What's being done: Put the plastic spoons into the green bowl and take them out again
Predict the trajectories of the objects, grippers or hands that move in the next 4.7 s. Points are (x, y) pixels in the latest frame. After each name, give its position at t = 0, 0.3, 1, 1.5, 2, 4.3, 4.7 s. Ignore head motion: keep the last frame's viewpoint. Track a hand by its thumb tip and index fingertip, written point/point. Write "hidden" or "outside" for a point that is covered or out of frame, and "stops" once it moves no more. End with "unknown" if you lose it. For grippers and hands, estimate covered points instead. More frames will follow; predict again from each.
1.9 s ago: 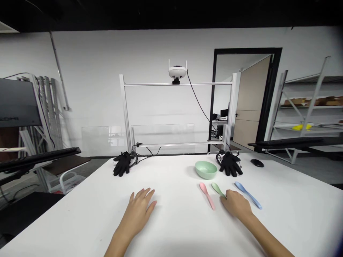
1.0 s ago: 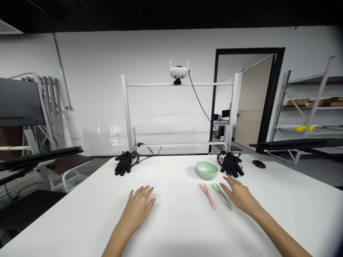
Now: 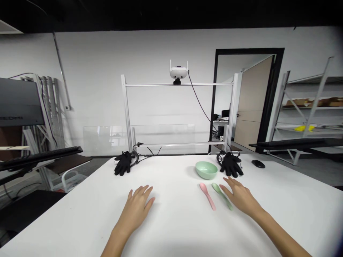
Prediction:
pink plastic spoon: (207, 196) (207, 196) (207, 196) (207, 196) (207, 196) hidden (210, 173)
right hand: (222, 186)/(224, 179) (222, 186)/(223, 180) (221, 186)/(223, 180) (216, 184)/(216, 181) (206, 185)/(212, 197) unknown

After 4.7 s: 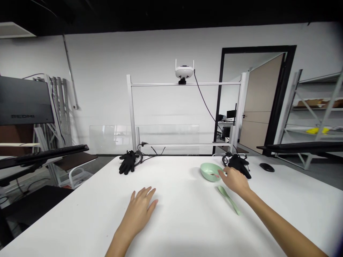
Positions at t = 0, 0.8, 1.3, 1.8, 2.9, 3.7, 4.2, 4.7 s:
pink plastic spoon: (215, 175) (215, 175) (215, 175) (215, 175) (212, 172) (218, 169) (234, 190) (234, 195)
right hand: (220, 171)/(224, 173) (228, 198)/(229, 193) (228, 199)/(230, 194) (223, 179)/(225, 180) (211, 169)/(218, 172) (220, 171)/(224, 178) (240, 195)/(244, 205) (239, 198)/(243, 210)

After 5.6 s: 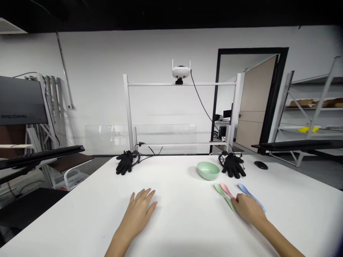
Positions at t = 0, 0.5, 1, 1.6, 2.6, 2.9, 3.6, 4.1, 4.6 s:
green plastic spoon: (225, 196) (225, 196) (225, 196) (221, 192) (203, 193) (204, 193) (204, 194) (205, 198) (205, 198)
right hand: (234, 197)/(238, 208) (234, 198)/(238, 208) (226, 188)/(233, 200) (228, 196)/(225, 189) (207, 194)/(209, 198) (207, 196)/(208, 200) (206, 195)/(209, 200) (213, 183)/(216, 184) (222, 184)/(223, 182)

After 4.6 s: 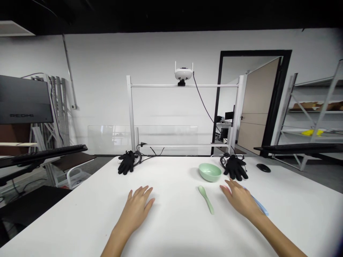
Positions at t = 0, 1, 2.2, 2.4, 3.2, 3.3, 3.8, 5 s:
pink plastic spoon: (228, 192) (228, 192) (228, 192) (228, 192) (228, 192) (228, 192) (228, 192) (214, 168)
right hand: (223, 185)/(224, 184) (223, 192)/(224, 192) (222, 192)/(223, 190) (222, 192)/(223, 189) (223, 192)/(223, 190) (224, 191)/(225, 191) (228, 189)/(235, 197) (218, 170)/(221, 175)

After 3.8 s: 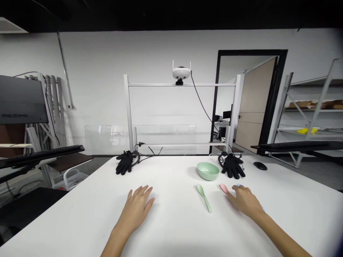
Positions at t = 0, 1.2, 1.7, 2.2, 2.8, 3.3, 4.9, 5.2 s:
pink plastic spoon: (226, 191) (213, 167) (209, 172) (210, 172) (213, 175) (213, 175) (210, 173) (211, 172)
right hand: (226, 187)/(233, 195) (216, 169)/(219, 173) (208, 170)/(215, 170) (210, 171)/(216, 171) (217, 183)/(219, 176) (221, 197)/(222, 189) (209, 172)/(214, 170) (208, 170)/(215, 172)

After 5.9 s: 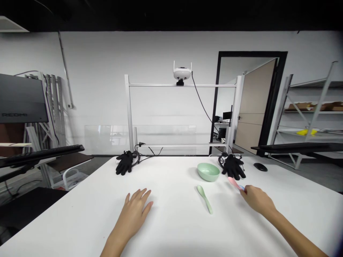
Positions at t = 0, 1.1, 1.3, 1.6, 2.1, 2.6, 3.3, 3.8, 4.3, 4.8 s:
pink plastic spoon: (237, 186) (240, 193) stops
blue plastic spoon: (242, 188) (242, 188) (242, 188) (242, 188) (242, 188) (250, 196) (230, 188) (222, 192) stops
right hand: (242, 190)/(246, 198) (245, 198)/(246, 203) stops

